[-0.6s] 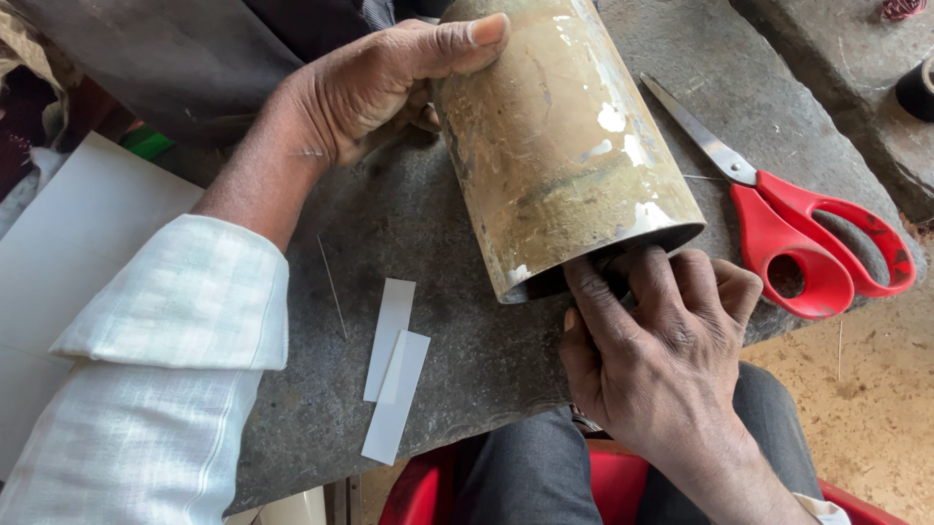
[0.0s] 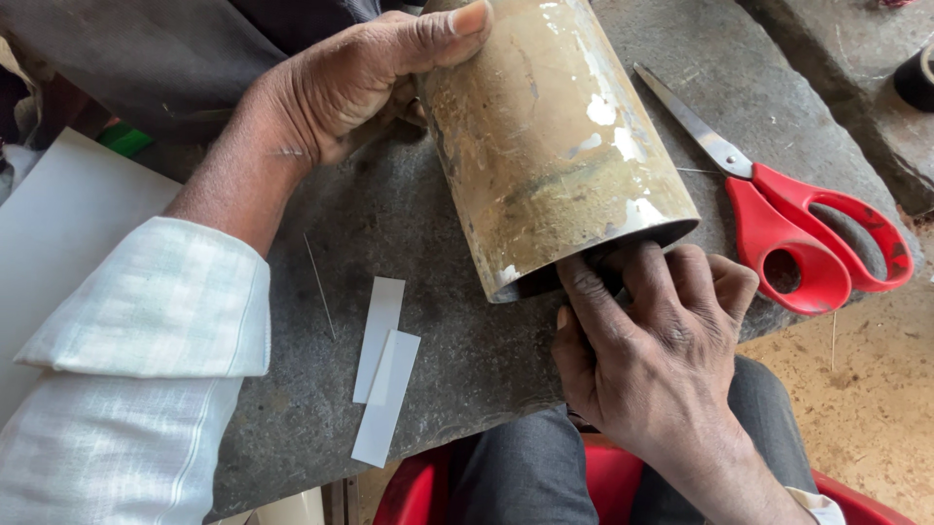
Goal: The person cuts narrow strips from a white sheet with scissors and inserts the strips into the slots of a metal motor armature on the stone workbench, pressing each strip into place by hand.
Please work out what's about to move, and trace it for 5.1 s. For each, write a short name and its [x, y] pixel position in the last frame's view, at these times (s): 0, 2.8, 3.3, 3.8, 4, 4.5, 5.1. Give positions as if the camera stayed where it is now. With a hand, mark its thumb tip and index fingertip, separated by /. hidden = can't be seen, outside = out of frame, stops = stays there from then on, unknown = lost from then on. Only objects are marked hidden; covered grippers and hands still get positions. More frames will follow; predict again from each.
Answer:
cylindrical metal motor armature: [552, 143] hidden [549, 164] stops
narrow white strip: [385, 398] hidden hidden hidden outside outside outside
left hand: [457, 41]/[486, 72] [429, 469]/[416, 433] unknown

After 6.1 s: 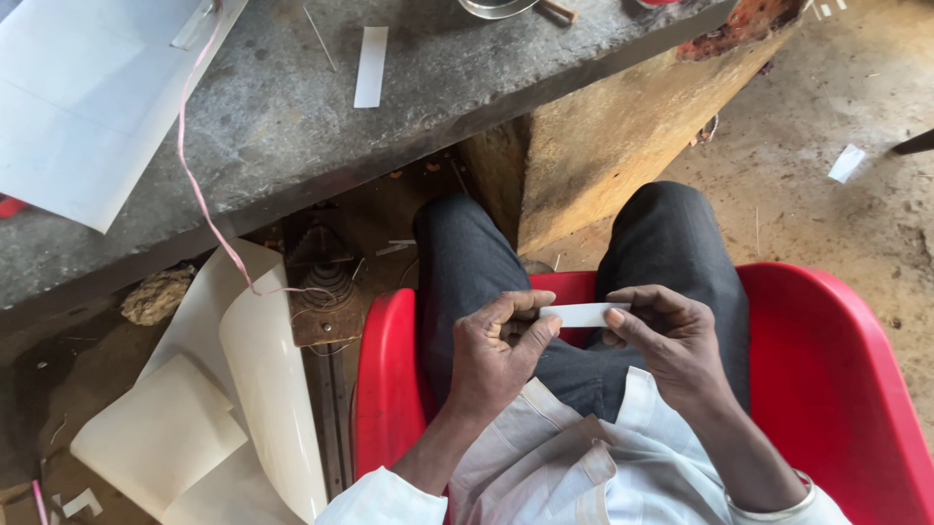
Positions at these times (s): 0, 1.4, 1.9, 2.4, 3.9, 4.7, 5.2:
red-handled scissors: [657, 3] [657, 3] outside outside [571, 322] [636, 295] [645, 310]
narrow white strip: [584, 315] [564, 325] [503, 237] [475, 248] [509, 270] [352, 75] [402, 13]
narrow white strip: [587, 314] [567, 323] [506, 233] [472, 246] [506, 272] [333, 48] outside
left hand: [556, 319]/[551, 298] [564, 325]/[558, 297] [499, 251]/[499, 242] [474, 241]/[480, 219] [508, 269]/[522, 231] [348, 69]/[342, 56] outside
right hand: [618, 316]/[612, 302] [607, 322]/[601, 307] outside [659, 5]/outside [564, 378]/[554, 315] [616, 340]/[613, 290] [625, 350]/[622, 307]

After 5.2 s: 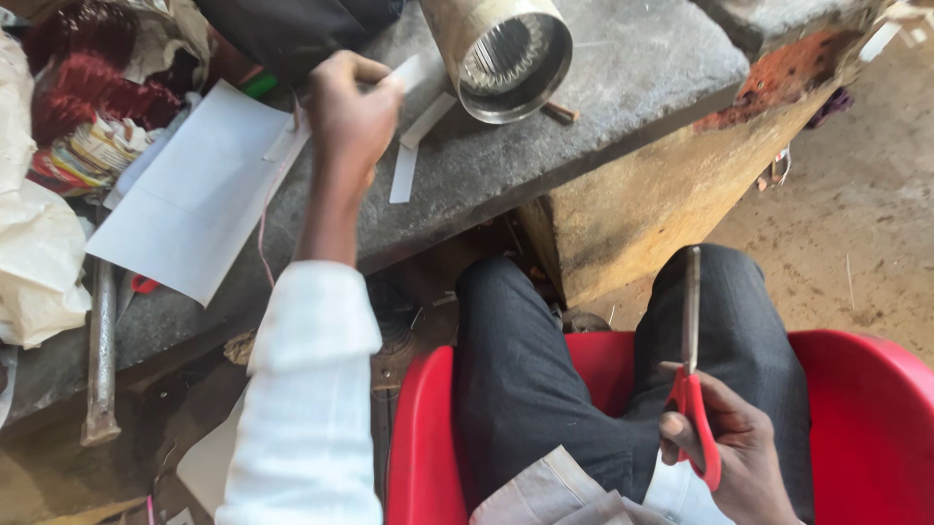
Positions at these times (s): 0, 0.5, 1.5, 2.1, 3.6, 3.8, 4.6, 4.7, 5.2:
red-handled scissors: [689, 379] [681, 377] [691, 344] [718, 335] hidden hidden [694, 357] stops
narrow white strip: [403, 172] [412, 194] [607, 369] [629, 377] hidden [629, 337] [603, 383] stops
narrow white strip: [406, 76] [427, 237] [633, 373] [633, 375] hidden [637, 330] [607, 380] stops
left hand: [397, 103]/[388, 100] [404, 249]/[414, 243] [607, 395]/[606, 371] [601, 399]/[598, 374] [600, 325]/[598, 317] [594, 329]/[589, 321] [571, 376]/[565, 356] [569, 375]/[566, 355] [563, 373]/[560, 355]
right hand: [666, 422]/[664, 374] [660, 420]/[654, 369] [638, 386]/[661, 334] [666, 376]/[686, 325] unknown

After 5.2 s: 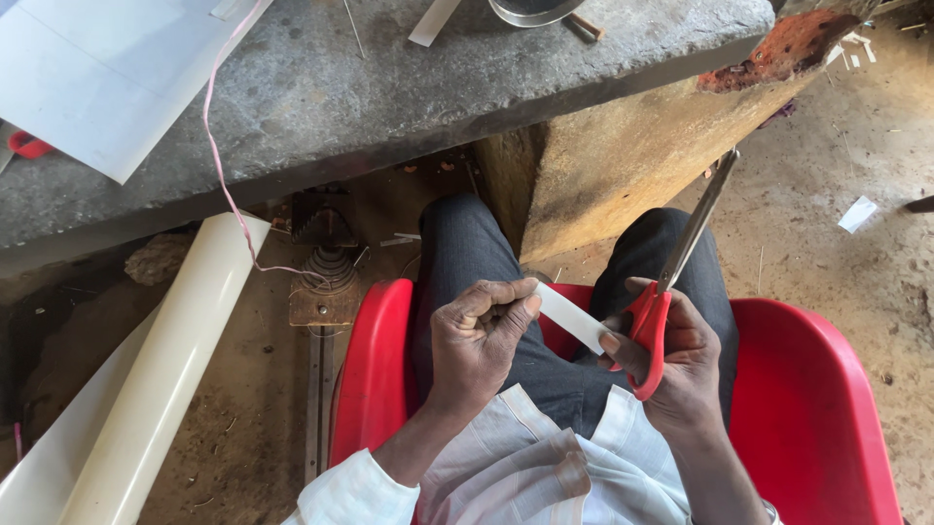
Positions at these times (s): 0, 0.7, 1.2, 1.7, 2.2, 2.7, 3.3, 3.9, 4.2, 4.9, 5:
red-handled scissors: [658, 296] [633, 295] [606, 277] [659, 262] [671, 262] [618, 286] [594, 350] [572, 350] [570, 350] [574, 343] [592, 333]
narrow white strip: [572, 318] [560, 340] [566, 337] [574, 312] [575, 299] [546, 334] [515, 290] stops
narrow white strip: [572, 318] [561, 340] [566, 336] [573, 312] [575, 299] [548, 334] [508, 291] stops
left hand: [535, 303]/[533, 286] [571, 359]/[570, 307] [562, 340]/[569, 317] [557, 321]/[554, 282] [532, 300]/[533, 287] [557, 347]/[561, 311] [522, 291]/[525, 281] [519, 295]/[522, 286] [519, 297]/[522, 289] [515, 289]/[518, 282] [513, 280]/[514, 271]
right hand: [610, 343]/[631, 287] [606, 351]/[608, 288] [591, 337]/[584, 277] [618, 321]/[629, 259] [617, 314]/[639, 259] [590, 336]/[598, 280] [585, 401]/[572, 337] [564, 402]/[548, 350] [564, 400]/[547, 348] [556, 391]/[558, 340] [565, 378]/[574, 324]

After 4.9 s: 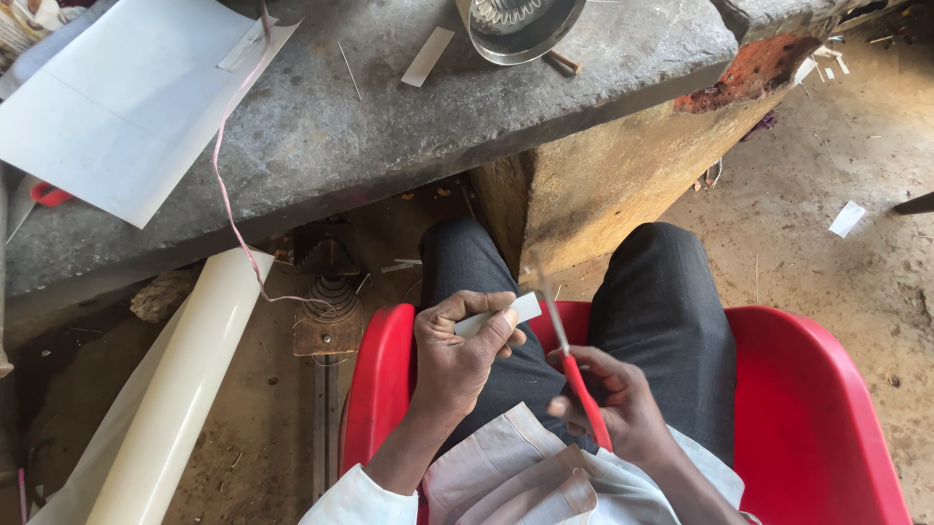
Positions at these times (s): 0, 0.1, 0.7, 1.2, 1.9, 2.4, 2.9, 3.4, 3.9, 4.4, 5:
red-handled scissors: [569, 360] [586, 349] [606, 302] [596, 301] [622, 289] [618, 294] [641, 303] [673, 303] [657, 305] stops
narrow white strip: [504, 314] [502, 313] [404, 48] [470, 81] stops
narrow white strip: [501, 315] [500, 314] [406, 80] [380, 74] [223, 36] [256, 44] [437, 253] [564, 335] [569, 349] stops
narrow white strip: [245, 45] [245, 45] [245, 45] [245, 45] [245, 45] [251, 66] [462, 252] [603, 347] [592, 350] stops
left hand: [508, 310]/[510, 303] [505, 301]/[506, 293] [422, 44]/[387, 64] [382, 34]/[354, 77] [227, 35]/[217, 21] [246, 67]/[198, 33] [439, 252]/[440, 236] [562, 339]/[573, 336] [566, 347]/[573, 345] [573, 351]/[578, 346] [574, 350]/[581, 346]
right hand: [553, 409]/[553, 358] [561, 395]/[568, 342] [582, 343]/[591, 299] [576, 340]/[584, 302] [587, 305]/[603, 269] [582, 307]/[601, 259] [592, 352]/[612, 291] [611, 345]/[634, 292] [601, 347]/[622, 296] stops

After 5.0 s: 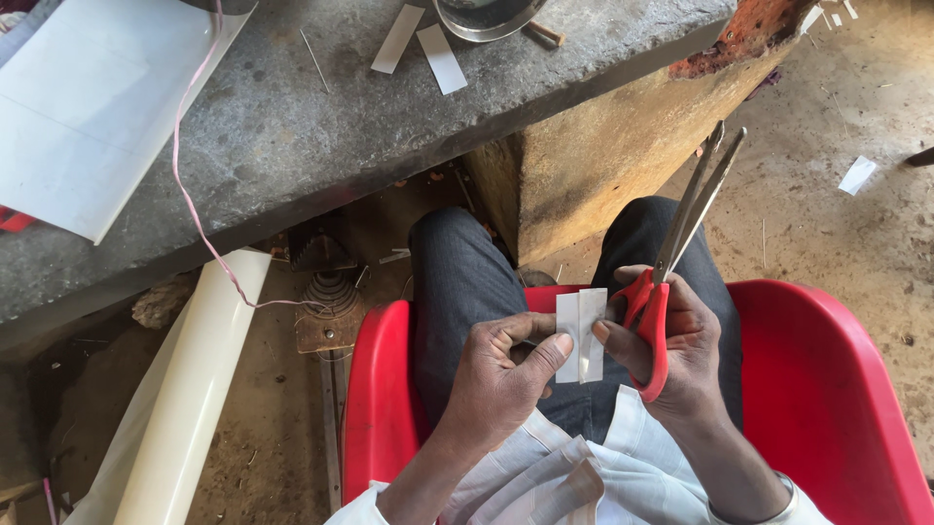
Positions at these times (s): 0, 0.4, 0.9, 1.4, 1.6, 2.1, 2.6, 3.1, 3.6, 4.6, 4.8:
red-handled scissors: [655, 284] [654, 285] [654, 284] [656, 285] [636, 285] [614, 301] [549, 341] [560, 336] [621, 304] [577, 359] [577, 359]
narrow white strip: [568, 337] [567, 337] [569, 338] [542, 323] [525, 320] [481, 297] [466, 292] [464, 291] [512, 317] [476, 304] [475, 304]
narrow white strip: [593, 335] [590, 336] [592, 336] [594, 337] [588, 345] [513, 302] [490, 284] [489, 284] [557, 308] [515, 312] [514, 312]
left hand: [568, 338]/[576, 331] [568, 339]/[576, 332] [569, 341]/[575, 334] [550, 329]/[557, 329] [564, 348]/[565, 331] [531, 311]/[534, 315] [508, 291]/[510, 294] [513, 293]/[515, 297] [553, 313]/[555, 306] [504, 310]/[517, 299] [506, 312]/[518, 301]
right hand: [599, 332]/[620, 277] [598, 333]/[619, 277] [599, 333]/[620, 276] [602, 335]/[621, 277] [594, 342]/[600, 282] [592, 367]/[578, 290] [520, 391]/[530, 332] [532, 379]/[543, 329] [571, 353]/[590, 300] [573, 420]/[558, 360] [574, 422]/[558, 361]

